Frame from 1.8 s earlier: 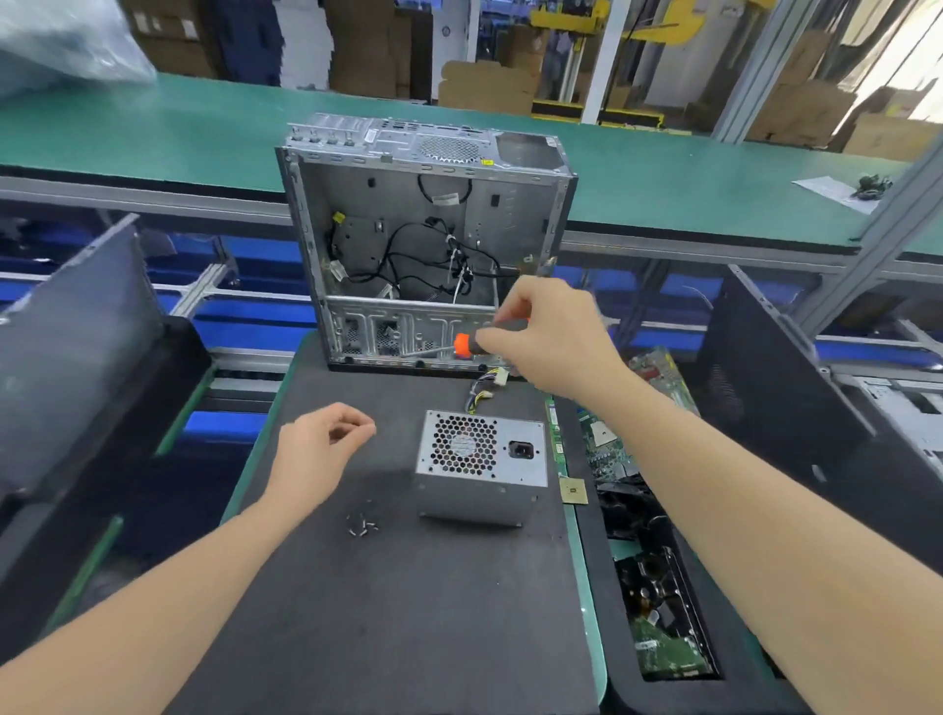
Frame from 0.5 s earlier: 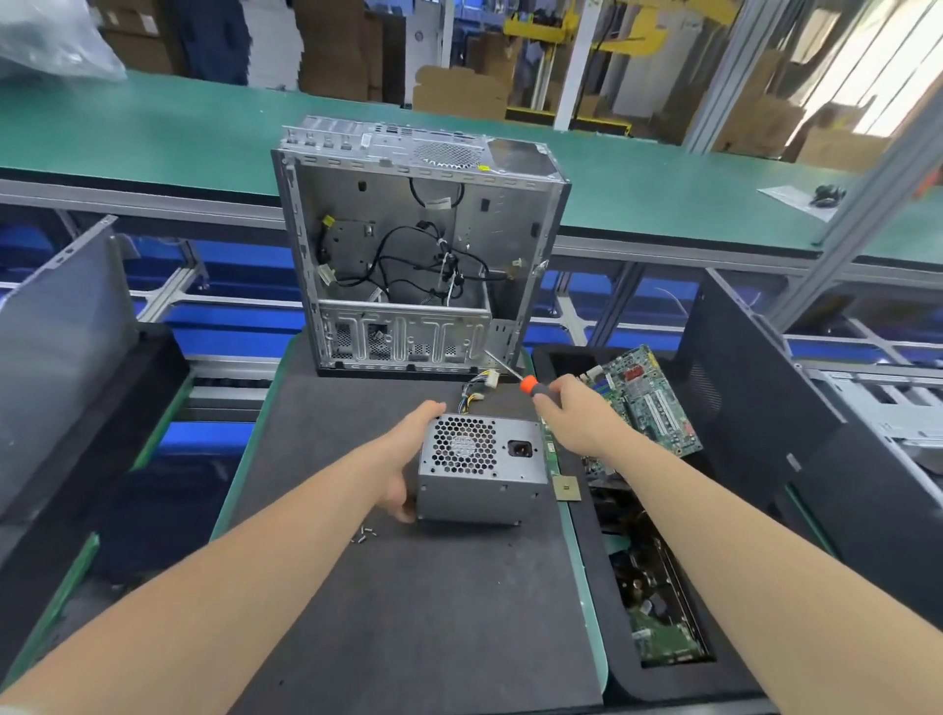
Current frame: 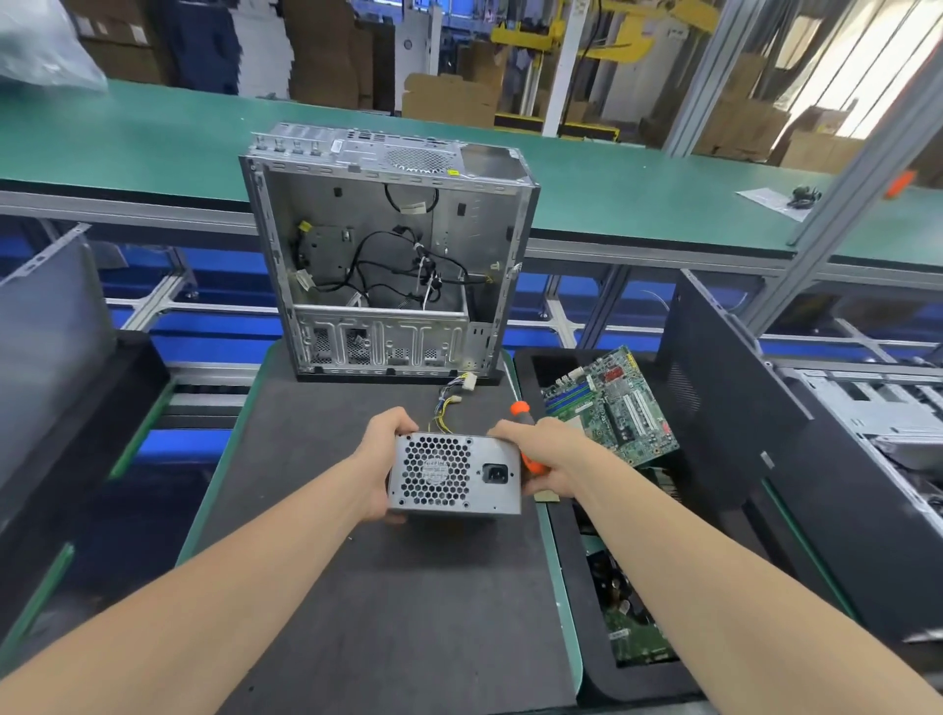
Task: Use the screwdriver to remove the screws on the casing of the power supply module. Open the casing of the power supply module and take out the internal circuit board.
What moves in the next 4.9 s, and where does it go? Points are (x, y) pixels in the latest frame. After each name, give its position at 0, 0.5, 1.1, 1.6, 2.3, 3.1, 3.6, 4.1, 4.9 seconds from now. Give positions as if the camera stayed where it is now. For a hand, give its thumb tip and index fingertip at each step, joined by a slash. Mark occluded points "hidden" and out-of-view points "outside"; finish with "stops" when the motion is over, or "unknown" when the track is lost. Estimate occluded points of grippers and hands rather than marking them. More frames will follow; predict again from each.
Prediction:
orange-handled screwdriver: (523, 419) (517, 450) (490, 428) (524, 526) (523, 562) stops
power supply module: (455, 473) (441, 512) (437, 524) (452, 533) (454, 531) (430, 525) (434, 522) (431, 522) (457, 522)
grey metal power supply cover: hidden (446, 475) (447, 495) (461, 498) (426, 502) (426, 512) (430, 515) (428, 515) (462, 509)
left hand: (419, 435)/(422, 455) (402, 477)/(402, 451) (390, 460)/(392, 430) (470, 525)/(467, 441) (416, 572)/(404, 441) (414, 578)/(414, 449) (419, 578)/(421, 454) (425, 575)/(420, 445) (422, 578)/(437, 440)
right hand: (486, 437)/(506, 442) (479, 512)/(499, 495) (490, 440)/(499, 467) (501, 521)/(527, 512) (430, 563)/(403, 428) (438, 560)/(395, 441) (444, 561)/(401, 445) (448, 563)/(391, 441) (452, 501)/(468, 404)

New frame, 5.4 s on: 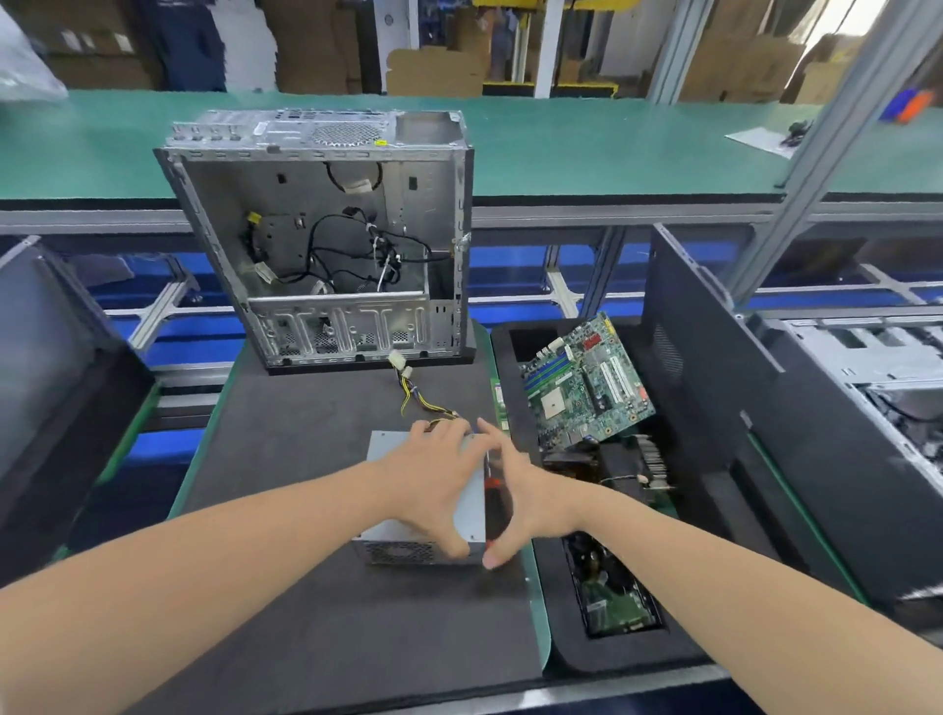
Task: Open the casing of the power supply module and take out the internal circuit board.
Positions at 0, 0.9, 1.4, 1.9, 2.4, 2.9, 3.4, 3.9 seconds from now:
power supply module: (421, 523) (414, 522) (413, 522) (420, 514) (412, 519) (410, 522) (401, 512) (398, 511)
grey metal power supply cover: (420, 486) (413, 491) (413, 492) (415, 492) (384, 497) (384, 497) (393, 482) (387, 480)
left hand: (461, 551)/(488, 443) (459, 554)/(480, 462) (448, 551)/(480, 466) (402, 563)/(411, 431) (388, 565)/(369, 431) (388, 560)/(380, 437) (370, 454)/(378, 471) (362, 560)/(370, 416)
right hand: (482, 561)/(483, 423) (460, 568)/(459, 449) (459, 569)/(462, 461) (426, 560)/(427, 450) (388, 555)/(369, 435) (386, 539)/(379, 458) (389, 539)/(381, 455) (388, 536)/(384, 452)

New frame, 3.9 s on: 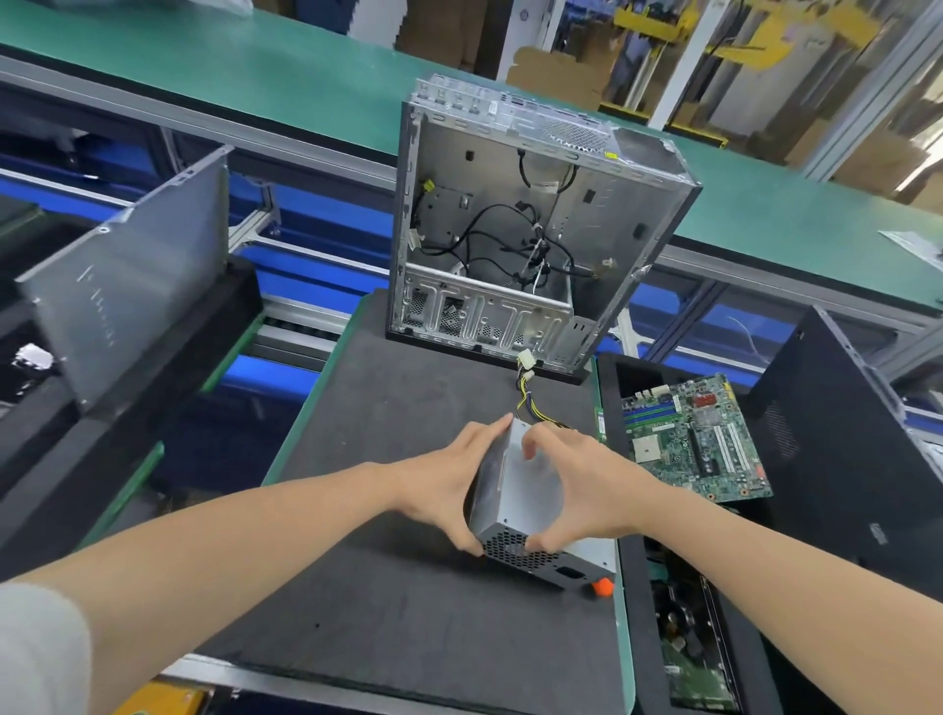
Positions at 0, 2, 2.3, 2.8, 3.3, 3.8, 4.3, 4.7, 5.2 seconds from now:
power supply module: (533, 523) (545, 513) (543, 513) (547, 512) (548, 508) (523, 519) (497, 544) (507, 546) (571, 522)
grey metal power supply cover: (528, 489) (546, 481) (544, 481) (549, 482) (548, 483) (502, 474) (472, 518) (496, 512) (572, 481)
left hand: (482, 559)/(511, 418) (515, 553)/(546, 406) (507, 551)/(550, 414) (506, 554)/(543, 410) (508, 555)/(534, 403) (454, 559)/(493, 404) (441, 567)/(477, 429) (552, 592)/(610, 468) (555, 537)/(596, 400)
right hand: (529, 548)/(535, 461) (554, 556)/(558, 455) (550, 535)/(558, 457) (557, 559)/(569, 459) (560, 577)/(561, 429) (526, 549)/(508, 406) (475, 582)/(452, 455) (572, 607)/(567, 472) (570, 554)/(585, 413)

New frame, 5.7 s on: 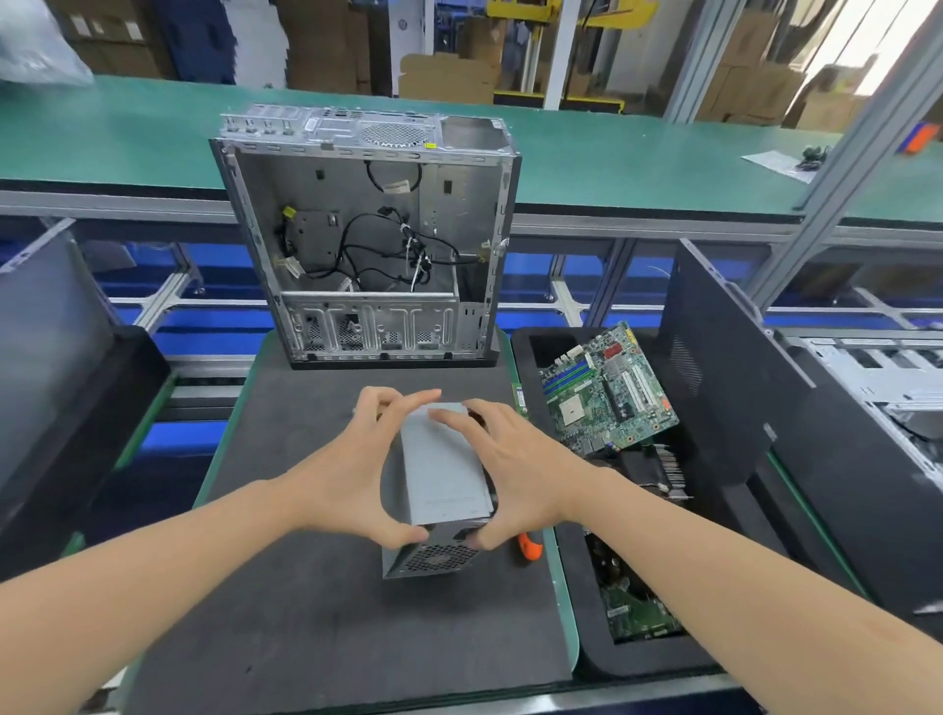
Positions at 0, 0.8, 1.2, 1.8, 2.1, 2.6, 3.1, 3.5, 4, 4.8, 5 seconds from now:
power supply module: (438, 501) (460, 494) (455, 494) (419, 499) (428, 509) (429, 524) stops
grey metal power supply cover: (442, 466) (453, 466) (446, 471) (409, 478) (423, 487) (423, 497) (422, 461) (353, 336) (278, 396) (303, 423) (290, 425)
left hand: (419, 537)/(435, 394) (426, 560)/(434, 406) (432, 467)/(427, 447) (366, 433)/(391, 454) (378, 447)/(387, 461) (378, 585)/(388, 423) (376, 524)/(402, 401) (292, 332)/(324, 352) (209, 353)/(265, 377) (268, 410)/(257, 369) (346, 408)/(363, 394)
right hand: (469, 541)/(438, 410) (492, 540)/(479, 410) (487, 551)/(505, 422) (459, 569)/(475, 428) (462, 578)/(476, 453) (473, 557)/(431, 423) (474, 521)/(424, 402) (404, 339)/(400, 317) (312, 356)/(314, 380) (344, 379)/(345, 392) (394, 377)/(392, 386)

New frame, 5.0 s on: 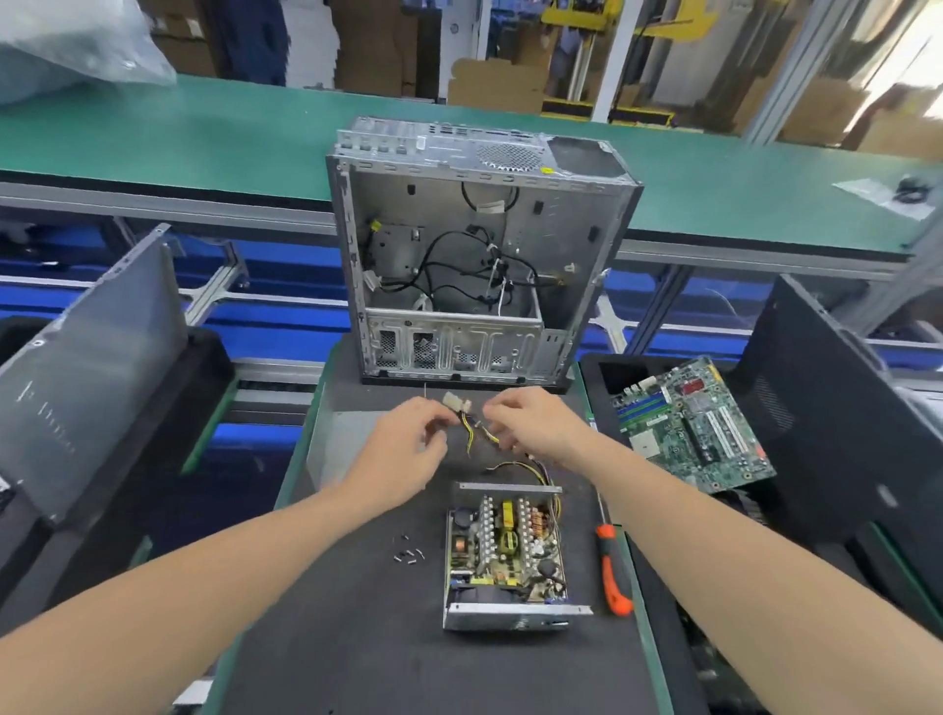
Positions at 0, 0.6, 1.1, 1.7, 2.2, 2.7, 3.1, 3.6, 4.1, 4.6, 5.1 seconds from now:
orange-handled screwdriver: (607, 545) (628, 553) (638, 455) (447, 480) (440, 473) (444, 474) (445, 489) (444, 490) (447, 461) (450, 465) (453, 470)
power supply module: (507, 559) (512, 561) (516, 571) (516, 571) (516, 571) (516, 571) (516, 570) (515, 573) (513, 572) (515, 573) (497, 589)
left hand: (436, 439)/(455, 425) (481, 481)/(500, 491) (431, 518)/(446, 500) (422, 543)/(441, 528) (434, 536)/(450, 520) (436, 533)/(446, 521) (446, 530)/(452, 519) (458, 517)/(458, 529) (463, 510)/(473, 510) (461, 511)/(474, 511) (442, 519)/(449, 525)
right hand: (487, 409)/(482, 417) (604, 571)/(625, 538) (613, 449)/(604, 436) (451, 466)/(451, 448) (453, 477)/(449, 460) (454, 479)/(448, 461) (459, 490)/(450, 481) (445, 454)/(455, 459) (440, 459)/(448, 452) (445, 487)/(453, 478) (454, 446)/(454, 435)

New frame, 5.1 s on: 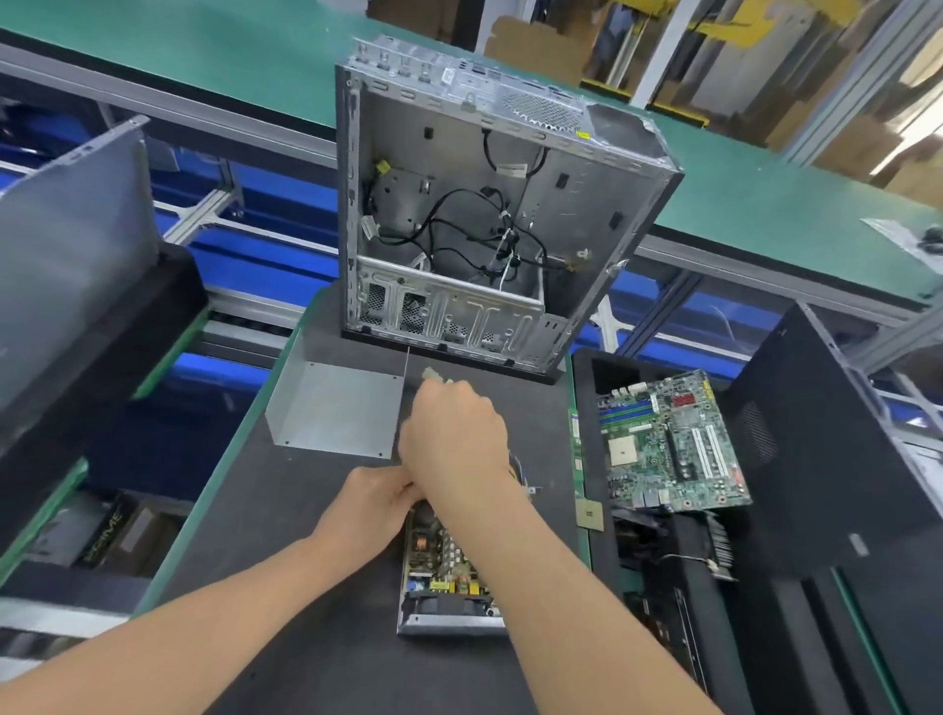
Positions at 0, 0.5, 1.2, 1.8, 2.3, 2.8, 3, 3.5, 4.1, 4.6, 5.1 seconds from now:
orange-handled screwdriver: (423, 448) (425, 452) (426, 454) (424, 456) (424, 465) (428, 459) (431, 455) (431, 449) (430, 454) (430, 460) (429, 466)
power supply module: (446, 575) (467, 558) stops
left hand: (401, 493)/(407, 501) (418, 485)/(425, 485) (419, 482)/(427, 473) (421, 482)/(431, 472) (417, 478)/(421, 469) (430, 476)/(437, 466) (428, 472)/(435, 461) (435, 477)/(444, 460) (427, 465)/(440, 460) stops
right hand: (427, 420)/(429, 408) (416, 456)/(422, 447) (424, 455)/(434, 443) (418, 433)/(430, 435) (434, 455)/(411, 465) (415, 434)/(426, 420) (426, 460)/(425, 445) (413, 427)/(459, 426) (395, 410)/(447, 403) (424, 463)/(422, 446) (411, 432)/(423, 424)

